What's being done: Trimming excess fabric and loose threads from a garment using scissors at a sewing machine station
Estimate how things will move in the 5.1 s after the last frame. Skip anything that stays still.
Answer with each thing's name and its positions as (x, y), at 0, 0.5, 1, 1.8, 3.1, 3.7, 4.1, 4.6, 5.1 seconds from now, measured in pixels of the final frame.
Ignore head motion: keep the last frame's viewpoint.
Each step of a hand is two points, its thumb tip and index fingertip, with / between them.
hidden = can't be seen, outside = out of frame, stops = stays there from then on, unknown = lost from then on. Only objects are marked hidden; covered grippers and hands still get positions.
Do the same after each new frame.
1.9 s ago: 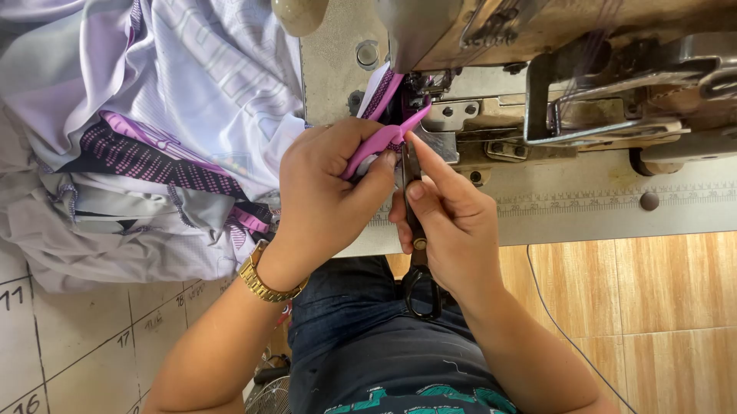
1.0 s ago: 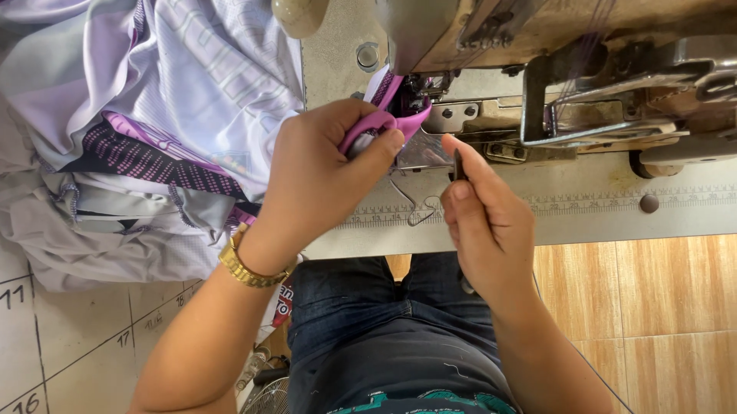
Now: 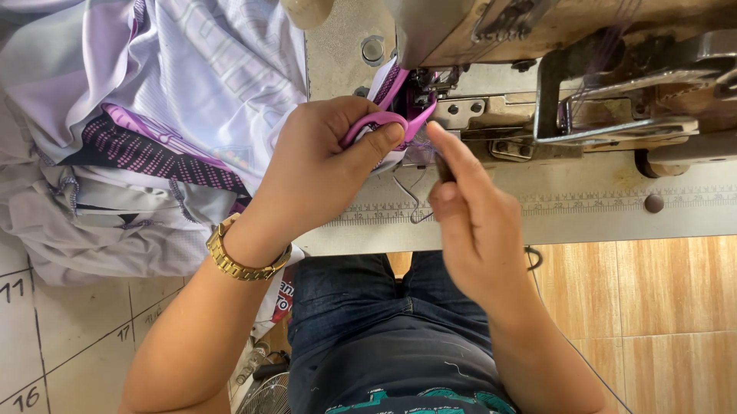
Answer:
black-handled scissors: (478, 213) (458, 218) (456, 214) (470, 185) (469, 224) (457, 216) (430, 232) (426, 231) (423, 234)
lavender jersey with pink trim: (221, 110) (221, 113) (219, 114) (214, 116) (215, 116) (214, 116) (214, 118) (210, 120) (205, 116)
left hand: (400, 126)/(377, 157) (396, 124)/(391, 148) (396, 128)/(386, 153) (396, 132)/(369, 162) (393, 129)/(383, 157) (393, 132)/(381, 158) (390, 132)/(378, 155) (392, 134)/(388, 155) (390, 135)/(394, 139)
right hand: (443, 185)/(434, 132) (418, 184)/(417, 134) (423, 179)/(421, 133) (427, 148)/(428, 161) (426, 182)/(417, 134) (422, 175)/(415, 131) (418, 189)/(402, 173) (415, 185)/(408, 167) (422, 180)/(405, 168)

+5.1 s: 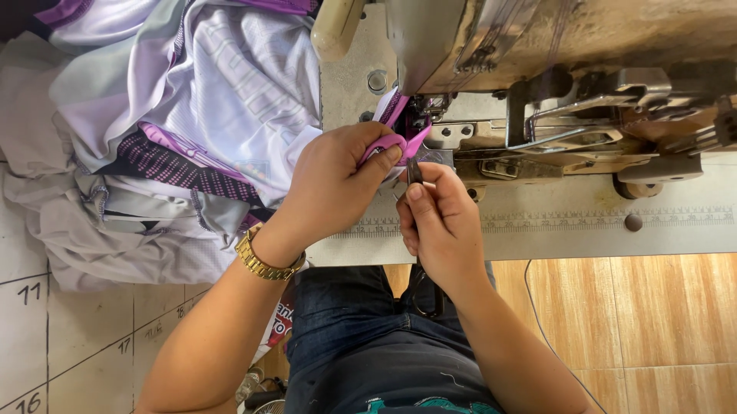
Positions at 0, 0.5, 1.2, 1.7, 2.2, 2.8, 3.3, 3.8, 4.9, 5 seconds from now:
black-handled scissors: (421, 236) (468, 214) (490, 206) (552, 222) (647, 274) (593, 265) (560, 235) (570, 210) (567, 208) (559, 208)
lavender jersey with pink trim: (240, 129) (238, 133) (248, 138) (256, 138) (249, 141) (243, 149) (234, 147) stops
left hand: (393, 148)/(397, 152) (394, 147)/(397, 152) (392, 150)/(398, 156) (388, 144)/(394, 154) (390, 139)/(392, 154) (407, 215)/(416, 195) (417, 195)/(403, 177) (417, 194)/(403, 176) (415, 187)/(397, 201) (415, 190)/(396, 201)
right hand: (421, 189)/(406, 178) (462, 178)/(459, 161) (438, 169)/(437, 170) (521, 186)/(517, 193) (640, 228)/(633, 235) (581, 224)/(555, 206) (453, 195)/(442, 181) (442, 187)/(432, 181) (439, 183)/(440, 184) (438, 184)/(439, 182)

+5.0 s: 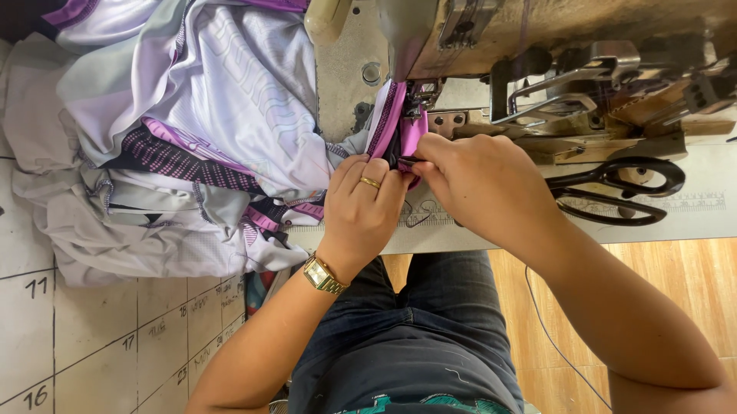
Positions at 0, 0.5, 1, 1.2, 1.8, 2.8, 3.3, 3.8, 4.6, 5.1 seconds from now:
black-handled scissors: (546, 185) (547, 206) (548, 212) (544, 211) (476, 208) (531, 217) (553, 192) (544, 193) (509, 210) (515, 219)
left hand: (408, 171)/(390, 184) (416, 176)/(401, 153) (408, 176)/(398, 176) (408, 176)/(397, 175) (401, 168)/(390, 170) (409, 169)/(401, 150) (406, 165)/(395, 155) (407, 166)/(396, 155) (414, 165)/(406, 158) (405, 168)/(396, 170)
right hand: (430, 166)/(431, 165) (463, 184)/(455, 178) (463, 180)/(455, 174) (441, 178)/(439, 167) (421, 181)/(426, 193) (454, 163)/(433, 145) (434, 166)/(428, 165) (438, 169)/(429, 162) (480, 176)/(468, 163) (427, 182)/(435, 178)

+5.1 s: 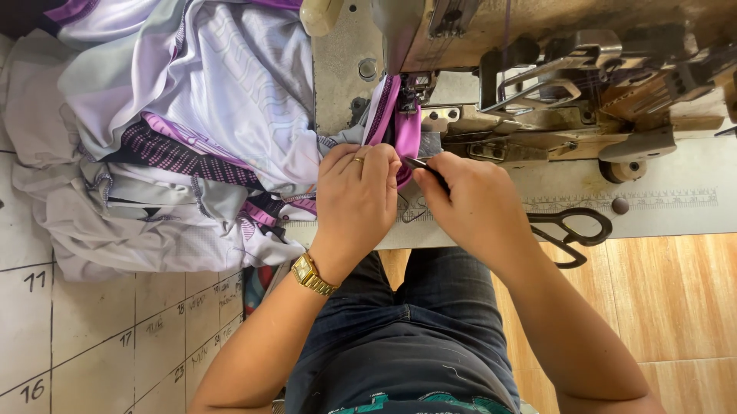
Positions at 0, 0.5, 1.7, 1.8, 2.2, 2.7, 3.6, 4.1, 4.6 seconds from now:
black-handled scissors: (507, 210) (500, 213) (520, 198) (520, 199) (520, 203) (521, 202) (542, 213) (511, 206) (504, 196)
left hand: (398, 160)/(390, 162) (391, 160)/(385, 161) (393, 159)/(388, 164) (393, 160)/(386, 167) (374, 162)/(374, 168) (383, 170)/(380, 173) (391, 169)/(401, 162) (404, 249)/(406, 252) (405, 149)/(420, 140)
right hand: (420, 175)/(429, 171) (419, 170)/(425, 176) (440, 153)/(444, 161) (438, 153)/(441, 161) (429, 164)/(432, 168) (417, 177)/(419, 177) (449, 189)/(452, 195) (448, 217)/(453, 212) (458, 148)/(455, 120)

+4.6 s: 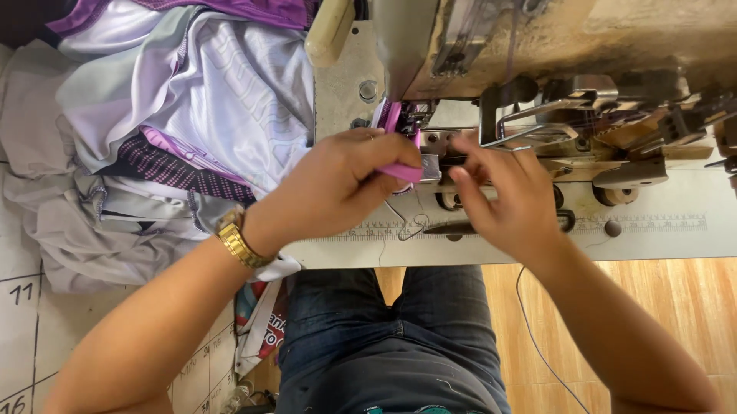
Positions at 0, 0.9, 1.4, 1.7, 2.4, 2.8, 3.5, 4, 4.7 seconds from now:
left hand: (405, 176)/(420, 168) (378, 173)/(366, 189) (381, 148)/(371, 158) (383, 136)/(379, 135) (386, 162)/(395, 167) (383, 138)/(382, 155) (383, 139)/(390, 143) (408, 164)/(392, 176) (391, 138)/(377, 163)
right hand: (457, 172)/(454, 145) (421, 195)/(413, 203) (421, 173)/(414, 179) (424, 160)/(410, 163) (425, 183)/(424, 190) (423, 169)/(419, 174) (425, 167)/(418, 169) (423, 166)/(413, 161) (419, 172)/(414, 171)

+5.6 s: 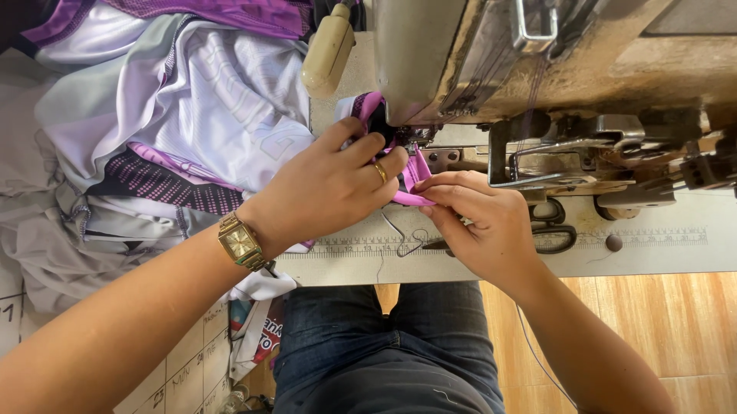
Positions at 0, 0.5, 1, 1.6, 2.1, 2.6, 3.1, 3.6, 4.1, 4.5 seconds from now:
black-handled scissors: (504, 239) (504, 239) (504, 239) (504, 239) (504, 239) (504, 239) (504, 239) (508, 243) (460, 265) (407, 293)
lavender jersey with pink trim: (222, 144) (219, 145) (218, 143) (210, 146) (204, 155) (201, 165) (199, 143) (195, 161) (198, 168) (204, 171)
left hand: (390, 170)/(383, 178) (383, 156)/(370, 175) (386, 142)/(372, 156) (386, 139)/(379, 147) (370, 130)/(360, 143) (364, 118)/(339, 119) (269, 64)/(269, 77) (319, 185)/(318, 189) (328, 219)/(326, 219) (331, 221)/(333, 216)
right hand: (426, 201)/(419, 199) (420, 194)/(414, 193) (412, 185)/(409, 186) (472, 210)/(476, 189) outside/(729, 201) (642, 234)/(673, 175) outside (482, 258)/(480, 233) (436, 267)/(421, 257) (400, 266)/(383, 265)

